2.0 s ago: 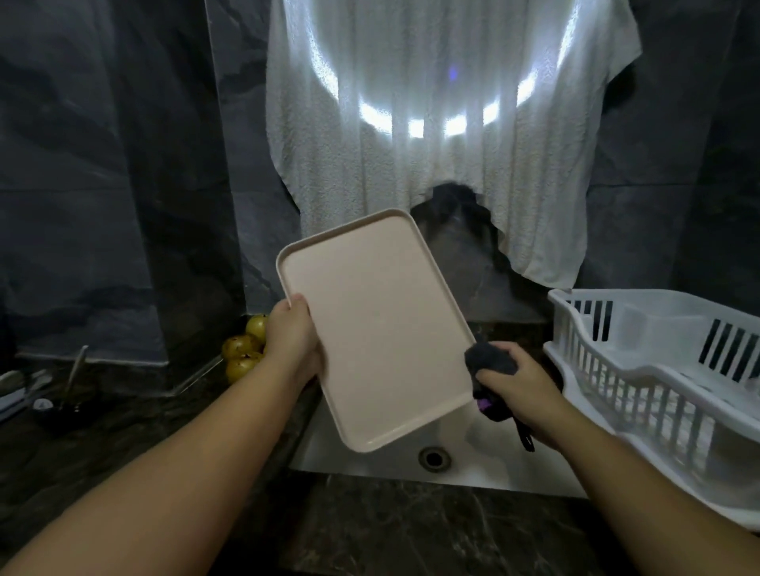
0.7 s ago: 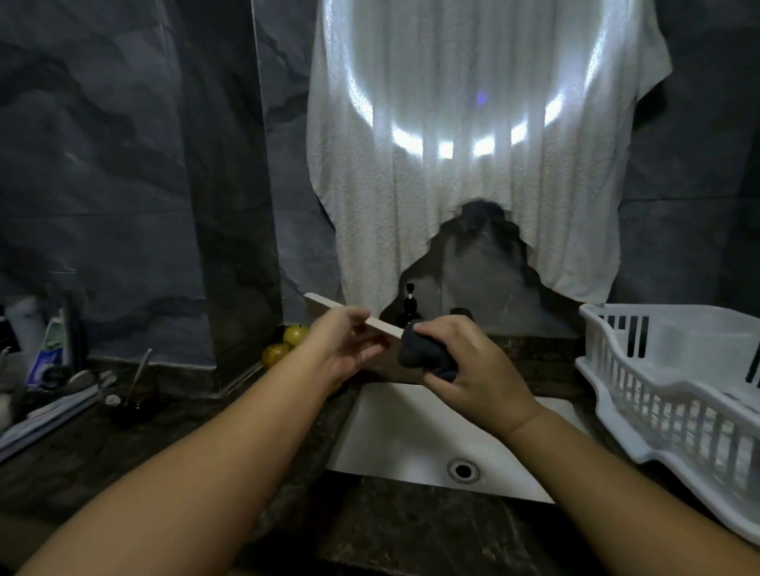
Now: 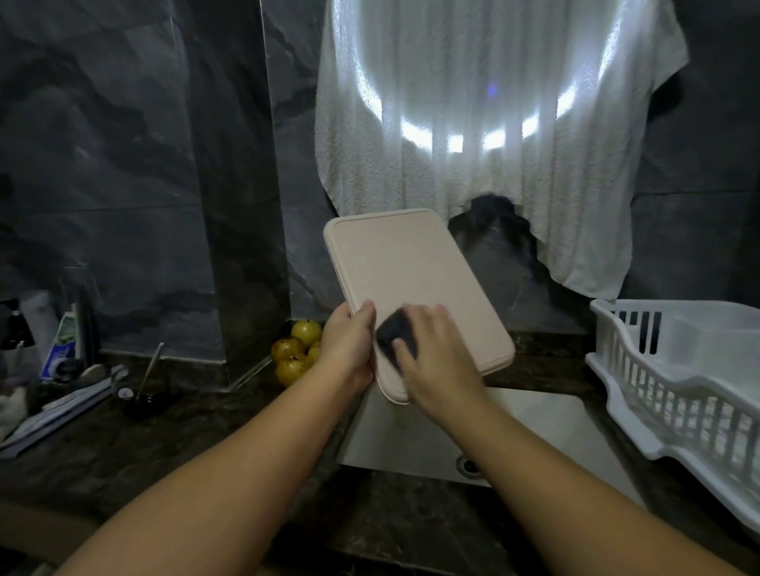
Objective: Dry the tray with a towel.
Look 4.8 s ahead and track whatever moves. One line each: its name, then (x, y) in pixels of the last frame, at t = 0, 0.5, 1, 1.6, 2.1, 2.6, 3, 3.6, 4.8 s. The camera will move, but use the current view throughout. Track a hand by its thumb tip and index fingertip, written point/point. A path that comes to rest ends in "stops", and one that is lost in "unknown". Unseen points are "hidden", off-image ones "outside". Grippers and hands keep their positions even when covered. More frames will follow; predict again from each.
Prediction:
beige plastic tray: (416, 297) (428, 319) (450, 325) (421, 326) (471, 336) (462, 316) (450, 320) (434, 346) (414, 354)
purple and gray towel: (395, 334) (403, 333) (360, 290) (454, 263) (396, 270) (428, 309) (476, 325) (505, 363) (401, 394)
left hand: (369, 304)/(379, 298) (365, 324)/(378, 317) (391, 336)/(396, 325) (371, 333)/(374, 311) (410, 338)/(414, 317) (399, 324)/(400, 302) (398, 325)/(395, 304) (408, 379)/(425, 365) (324, 320)/(341, 325)
right hand: (396, 340)/(402, 309) (404, 341)/(405, 304) (368, 295)/(364, 262) (462, 267)/(465, 241) (404, 280)/(396, 246) (439, 323)/(426, 288) (484, 320)/(478, 291) (499, 332)/(493, 333) (391, 402)/(386, 381)

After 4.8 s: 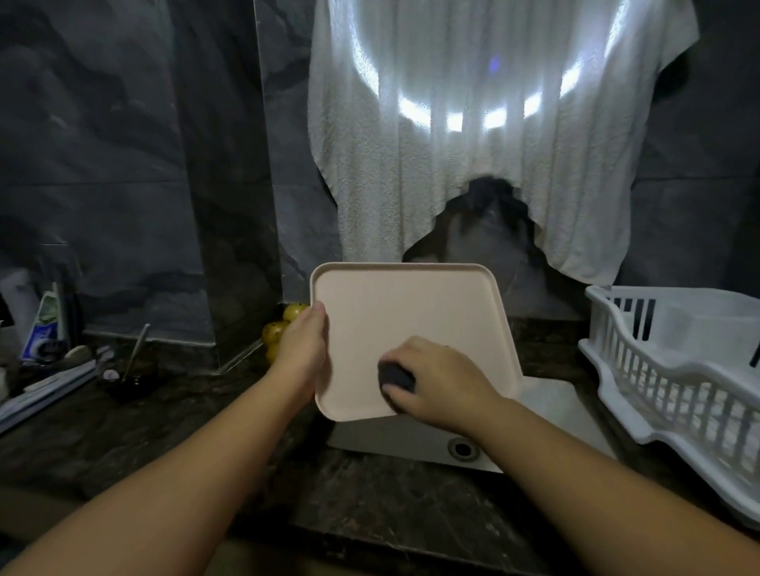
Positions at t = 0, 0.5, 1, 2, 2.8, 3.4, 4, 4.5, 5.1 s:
beige plastic tray: (412, 336) (412, 335) (320, 396) (215, 448) (209, 428) stops
purple and gray towel: (395, 378) (365, 368) (343, 361) (305, 421) (304, 383) (450, 349) (486, 370) (480, 362) (476, 347)
left hand: (317, 302)/(335, 307) (313, 310)/(331, 315) (234, 348)/(248, 367) (157, 399)/(151, 389) (280, 396)/(275, 353) (419, 341)/(420, 335) (485, 348)/(468, 342) (426, 328)/(432, 303) (409, 317)/(427, 321)
right hand: (385, 385)/(381, 364) (356, 376)/(354, 357) (330, 365)/(333, 351) (289, 402)/(310, 407) (298, 345)/(301, 360) (479, 317)/(476, 328) (502, 338)/(498, 315) (512, 308)/(503, 307) (547, 333)/(527, 338)

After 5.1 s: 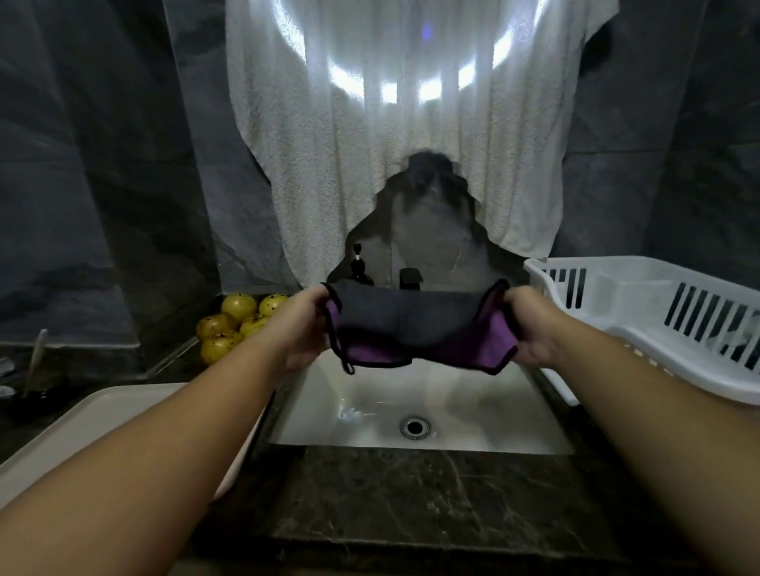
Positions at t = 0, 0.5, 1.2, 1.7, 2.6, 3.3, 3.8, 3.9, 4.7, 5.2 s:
purple and gray towel: (416, 327) (414, 365) (415, 354) (408, 325) (407, 329) (416, 360) (429, 349) (436, 353) (521, 277) (581, 323)
left hand: (345, 301)/(365, 304) (325, 325)/(334, 332) (323, 320)/(324, 318) (320, 306)/(316, 303) (317, 305)/(323, 298) (402, 304)/(409, 304) (408, 321)/(399, 294) (423, 315)/(424, 316) (458, 245)/(472, 252) (540, 317)/(547, 319)
right hand: (484, 307)/(466, 314) (490, 303)/(485, 313) (494, 305)/(484, 288) (491, 294)/(491, 298) (493, 288)/(486, 279) (406, 294)/(411, 302) (427, 296)/(410, 297) (432, 296)/(415, 297) (546, 264)/(541, 267) (601, 302)/(611, 296)

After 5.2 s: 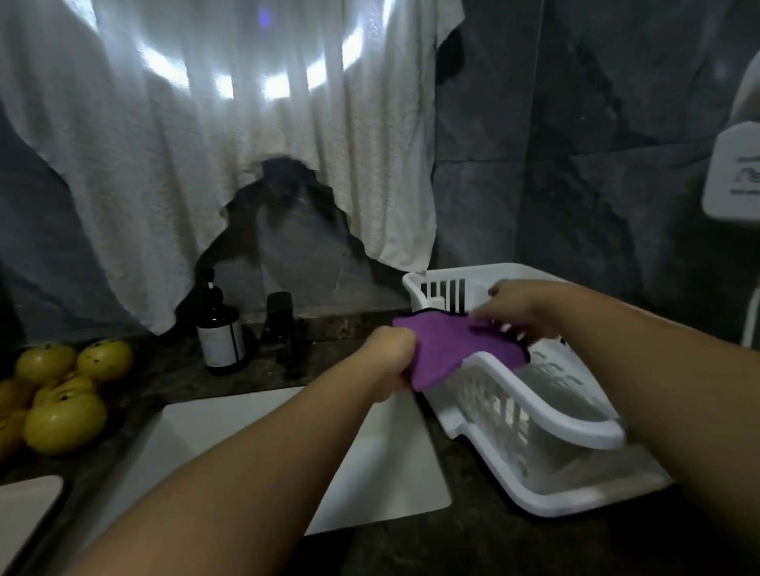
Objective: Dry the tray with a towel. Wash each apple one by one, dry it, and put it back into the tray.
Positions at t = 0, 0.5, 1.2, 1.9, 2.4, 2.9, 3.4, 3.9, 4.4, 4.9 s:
purple and gray towel: (454, 344) (435, 350) stops
yellow apple: (64, 422) (64, 422) (64, 422) (76, 411) (242, 403) (279, 391) (279, 391) (281, 393) (281, 394) (289, 393)
left hand: (412, 341)/(421, 342) (348, 335)/(338, 323) (30, 438)/(24, 391) (55, 436)/(51, 394) (252, 397)/(241, 404) (286, 381)/(270, 380) (282, 388)/(266, 375) (285, 387)/(274, 379) (284, 388)/(275, 379) (290, 385)/(282, 377)
right hand: (471, 319)/(482, 310) (390, 317)/(388, 295) (77, 436)/(103, 379) (35, 451)/(102, 385) (228, 441)/(242, 361) (290, 381)/(301, 337) (275, 328)/(273, 312) (277, 330)/(268, 302) (274, 331)/(267, 302) (288, 365)/(285, 405)

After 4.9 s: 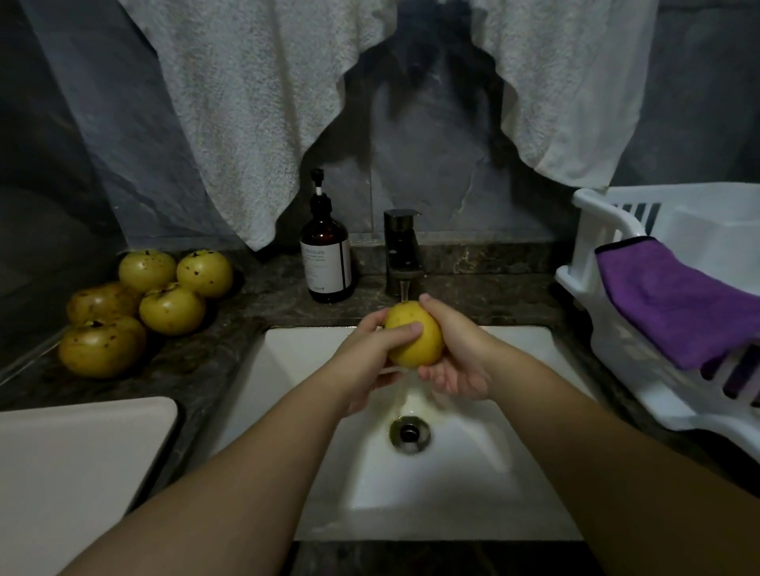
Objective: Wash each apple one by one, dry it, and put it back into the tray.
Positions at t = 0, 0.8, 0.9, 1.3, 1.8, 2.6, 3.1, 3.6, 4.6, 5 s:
left hand: (419, 325)/(403, 313) (387, 294)/(402, 320) (388, 296)/(407, 337) (386, 300)/(408, 338) (383, 295)/(398, 319) (379, 296)/(399, 326) (391, 295)/(399, 326) (379, 291)/(396, 315) (373, 294)/(396, 324) (394, 294)/(399, 319)
right hand: (416, 299)/(405, 346) (412, 310)/(404, 354) (411, 312)/(400, 356) (401, 317)/(412, 322) (413, 301)/(402, 340) (412, 299)/(412, 314) (399, 306)/(400, 318) (401, 306)/(402, 328) (416, 296)/(413, 317) (405, 304)/(411, 315)

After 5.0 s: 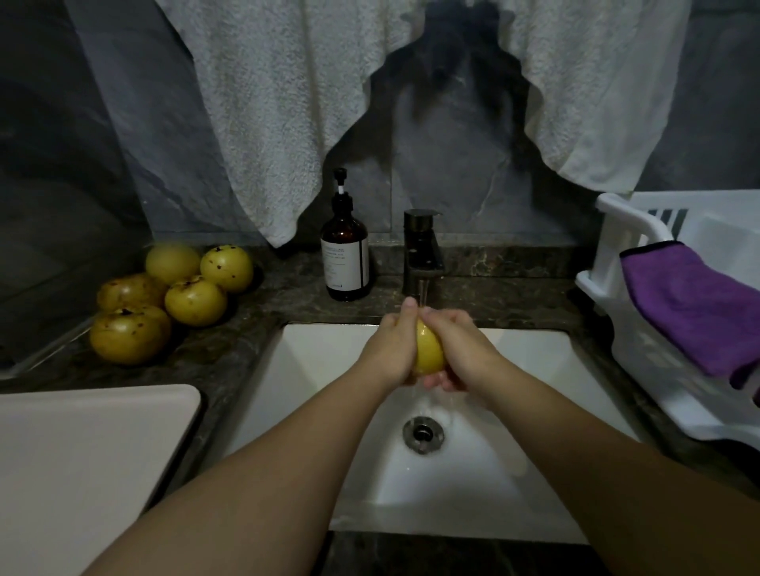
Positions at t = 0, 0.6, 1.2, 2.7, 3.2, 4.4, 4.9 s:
yellow apple: (426, 346) (428, 346) (423, 335) (422, 341) (424, 343) (410, 339) (417, 337)
left hand: (412, 293)/(416, 319) (419, 304)/(424, 328) (419, 303)/(431, 327) (411, 307)/(424, 321) (419, 308)/(430, 324) (406, 306)/(415, 316) (414, 309)/(425, 323)
right hand: (424, 304)/(429, 315) (424, 300)/(425, 311) (405, 316)/(420, 290) (419, 314)/(418, 300) (422, 316)/(415, 303) (399, 333)/(419, 320) (417, 327)/(421, 309)

